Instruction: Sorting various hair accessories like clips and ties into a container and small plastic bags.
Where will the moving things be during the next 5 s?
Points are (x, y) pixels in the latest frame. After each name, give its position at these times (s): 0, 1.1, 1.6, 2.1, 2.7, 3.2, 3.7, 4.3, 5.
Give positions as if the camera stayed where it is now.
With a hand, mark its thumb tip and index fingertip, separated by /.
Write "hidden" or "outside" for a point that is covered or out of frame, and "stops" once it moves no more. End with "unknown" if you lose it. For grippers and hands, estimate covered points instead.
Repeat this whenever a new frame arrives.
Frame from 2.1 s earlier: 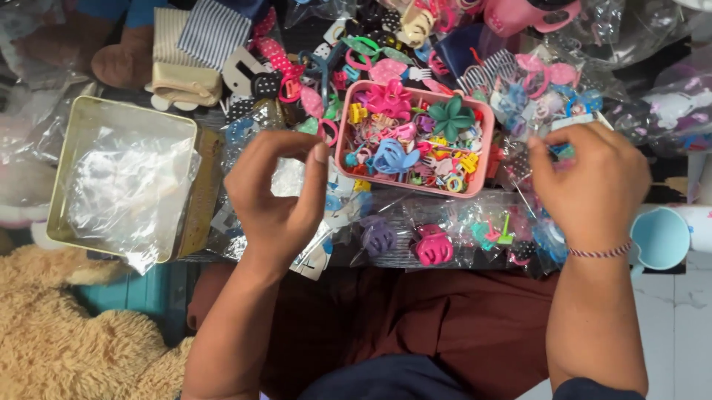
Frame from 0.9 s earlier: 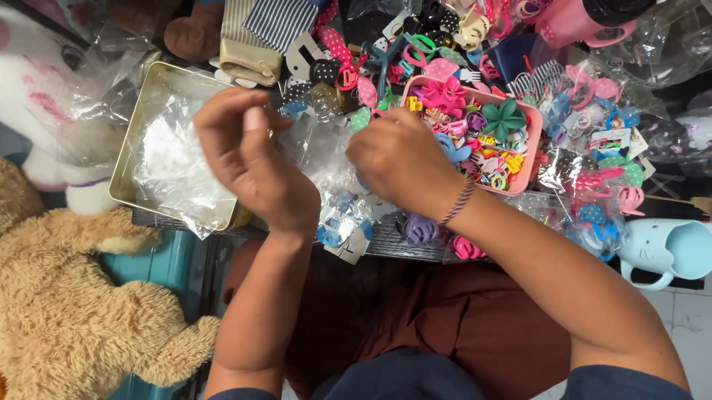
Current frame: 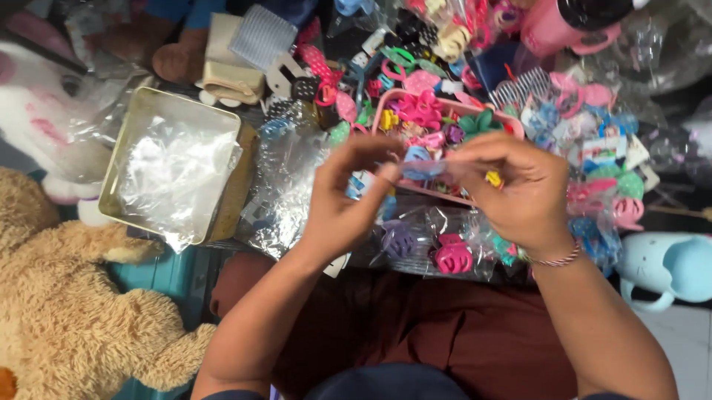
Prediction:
small clear plastic bag: (428, 169) (361, 150) (375, 170) (416, 196) (386, 169) (344, 159) (364, 171) (370, 170) (404, 192)
small yellow claw clip: hidden hidden (441, 176) (450, 197) (386, 177) (341, 182) (359, 193) (362, 193) (392, 213)
small yellow claw clip: (388, 120) (388, 120) (388, 120) (388, 120) (388, 120) (388, 120) (383, 123) (416, 117) (432, 176)
left hand: (398, 167)/(400, 150) (359, 148)/(335, 128) (389, 168)/(365, 137) (431, 214)/(421, 178) (384, 164)/(385, 158) (341, 139)/(335, 142) (373, 157)/(365, 156) (379, 159)/(369, 147) (419, 178)/(410, 163)
right hand: (450, 169)/(452, 158) (392, 186)/(389, 185) (446, 189)/(449, 177) (456, 206)/(449, 188) (487, 145)/(465, 148) (382, 133)/(398, 121) (388, 128)/(396, 120) (410, 132)/(412, 109) (437, 189)/(441, 168)

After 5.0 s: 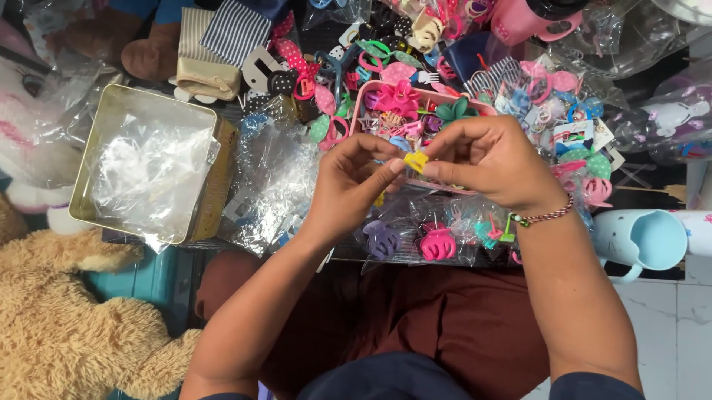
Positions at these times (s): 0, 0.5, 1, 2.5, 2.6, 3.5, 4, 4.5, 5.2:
small clear plastic bag: (389, 178) (387, 164) (392, 169) (435, 181) (428, 178) (429, 160) (425, 175) (429, 187) (531, 153)
small yellow claw clip: (378, 199) (377, 186) (388, 191) (436, 200) (424, 197) (425, 170) (425, 184) (429, 203) (519, 153)
small yellow claw clip: (416, 161) (386, 177) (392, 179) (439, 188) (429, 186) (426, 161) (426, 171) (433, 189) (531, 139)
left hand: (403, 164)/(394, 149) (376, 139)/(379, 139) (367, 147)/(369, 144) (410, 181)/(404, 140) (404, 179)/(400, 141) (398, 165)/(405, 160) (394, 171)/(406, 165) (422, 185)/(416, 153) (402, 166)/(396, 147)
right hand: (421, 173)/(424, 153) (453, 139)/(412, 142) (412, 178)/(415, 157) (457, 174)/(474, 159) (449, 184)/(472, 149) (451, 161)/(447, 154) (447, 164)/(442, 164) (430, 193)/(434, 155) (540, 131)/(566, 102)

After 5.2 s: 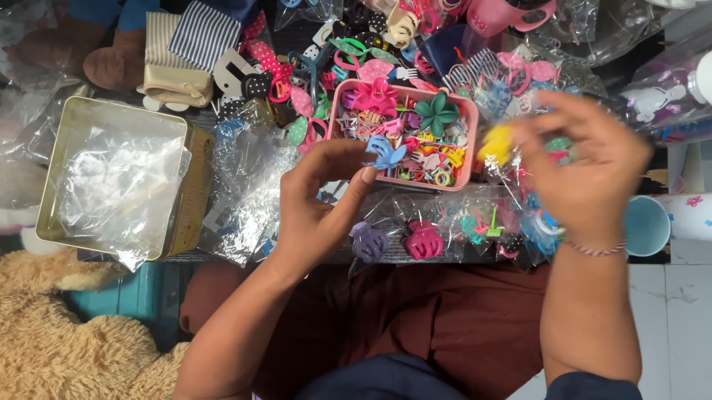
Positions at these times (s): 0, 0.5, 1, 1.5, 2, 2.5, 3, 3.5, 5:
small clear plastic bag: (504, 150) (501, 143) (486, 159) stops
small yellow claw clip: (493, 150) (493, 150) (485, 155) (478, 160) stops
small clear plastic bag: hidden hidden hidden hidden hidden (273, 129) (314, 145) (386, 200) (275, 146)
left hand: (373, 171)/(366, 152) (356, 162)/(355, 164) (285, 135)/(276, 138) (279, 188)/(258, 122) (265, 165)/(251, 101) (275, 135)/(260, 127) (293, 154)/(311, 127) (404, 199)/(393, 170) (291, 139)/(285, 144)
right hand: (513, 127)/(535, 96) (521, 133)/(516, 129) (477, 137)/(489, 146) (343, 256)/(344, 242) (344, 270)/(344, 240) (356, 257)/(358, 225) (373, 236)/(377, 195) (388, 204)/(392, 204) (488, 146)/(490, 145)

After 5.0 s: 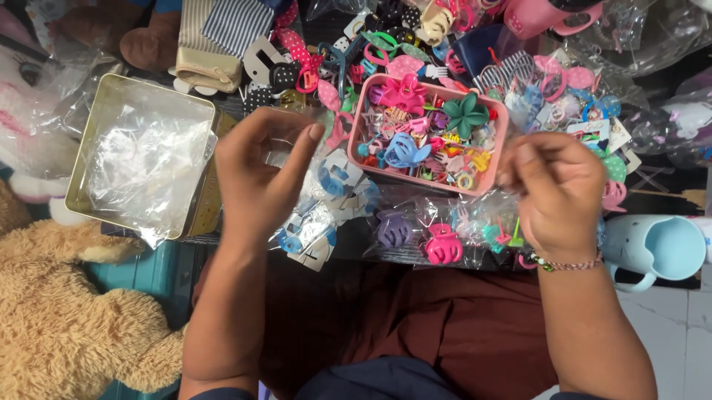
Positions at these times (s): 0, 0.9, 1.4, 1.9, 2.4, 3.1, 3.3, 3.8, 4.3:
small clear plastic bag: (303, 133) (450, 188) (382, 179) (358, 147) (352, 129) (321, 113) (286, 125) (281, 34) (249, 51)
light blue claw clip: (405, 152) (405, 152) (405, 152) (405, 152) (454, 130) (453, 151) (453, 154) (454, 163) (454, 163)
left hand: (319, 128)/(312, 132) (435, 198)/(467, 182) (393, 177)/(386, 169) (337, 130)/(345, 129) (336, 135)/(336, 133) (305, 120)/(300, 127) (252, 118)/(289, 139) (266, 54)/(266, 56) (239, 66)/(249, 79)
right hand: (519, 150)/(521, 149) (463, 186)/(456, 184) (491, 159)/(490, 159) (423, 193)/(418, 177) (474, 166)/(466, 148) (442, 160)/(454, 162) (428, 170)/(426, 160) (470, 149)/(469, 130) (415, 121)/(429, 117)

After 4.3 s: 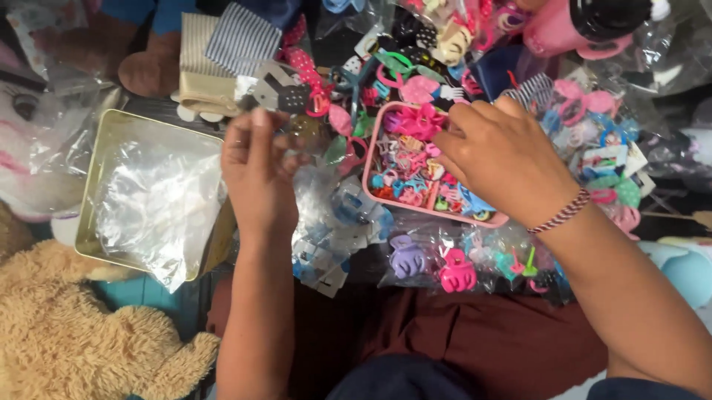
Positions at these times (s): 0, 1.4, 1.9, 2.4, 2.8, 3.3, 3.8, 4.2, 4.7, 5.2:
small clear plastic bag: (273, 98) (293, 103) (307, 109) (309, 110) (315, 110) (303, 109) (310, 112) (314, 110) (305, 110) (310, 113)
pink flower hair clip: (417, 121) (417, 121) (417, 121) (417, 121) (417, 121) (417, 121) (417, 121) (403, 113) (413, 122) (423, 132)
small purple claw clip: (392, 120) (392, 120) (392, 120) (392, 120) (392, 120) (392, 120) (393, 123) (393, 125) (394, 128) (460, 133)
left hand: (263, 115)/(272, 126) (286, 113)/(299, 130) (299, 117)/(306, 127) (302, 118)/(309, 128) (307, 120)/(311, 132) (297, 121)/(290, 125) (291, 115)/(294, 121) (316, 126)/(292, 117) (305, 128)/(296, 126) (310, 128)/(300, 129)
right hand: (439, 155)/(454, 152) (433, 142)/(427, 136) (386, 185)/(390, 178) (439, 164)/(449, 167) (451, 157)/(446, 157) (468, 155)/(469, 151) (417, 180)/(422, 173) (413, 139)/(415, 135) (396, 135)/(413, 133) (455, 148)/(459, 119)

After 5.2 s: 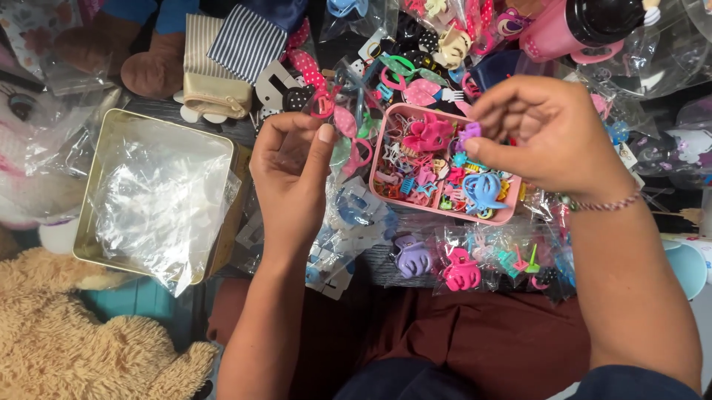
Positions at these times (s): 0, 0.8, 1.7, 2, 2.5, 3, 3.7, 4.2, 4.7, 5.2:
small clear plastic bag: (328, 113) (341, 115) (347, 123) (346, 123) (348, 121) (343, 123) (421, 175) (436, 186) (446, 198) (454, 196)
green flower hair clip: (490, 140) (490, 140) (488, 145) (487, 146) (495, 158) (498, 155) (503, 151) stops
small purple claw clip: (468, 134) hidden hidden hidden hidden hidden (524, 183) (567, 226) (563, 223) (578, 211)
small purple claw clip: hidden hidden (458, 150) (458, 150) (458, 150) (458, 150) (503, 165) (487, 205) (471, 197) (446, 195)
left hand: (328, 128)/(317, 130) (336, 129)/(328, 133) (341, 135)/(333, 139) (341, 135)/(333, 139) (344, 135)/(339, 139) (343, 133)/(337, 140) (408, 165)/(402, 170) (429, 183)/(416, 174) (450, 202)/(442, 186) (440, 193)/(444, 174)
right hand: (466, 149)/(470, 120) (461, 197)/(516, 200) (459, 158)/(475, 148) (476, 146)/(473, 142) (468, 155)/(482, 167) (469, 159)/(475, 145) (521, 164)/(488, 154) (485, 220)/(464, 196) (471, 212)/(465, 184) (541, 201)/(525, 201)

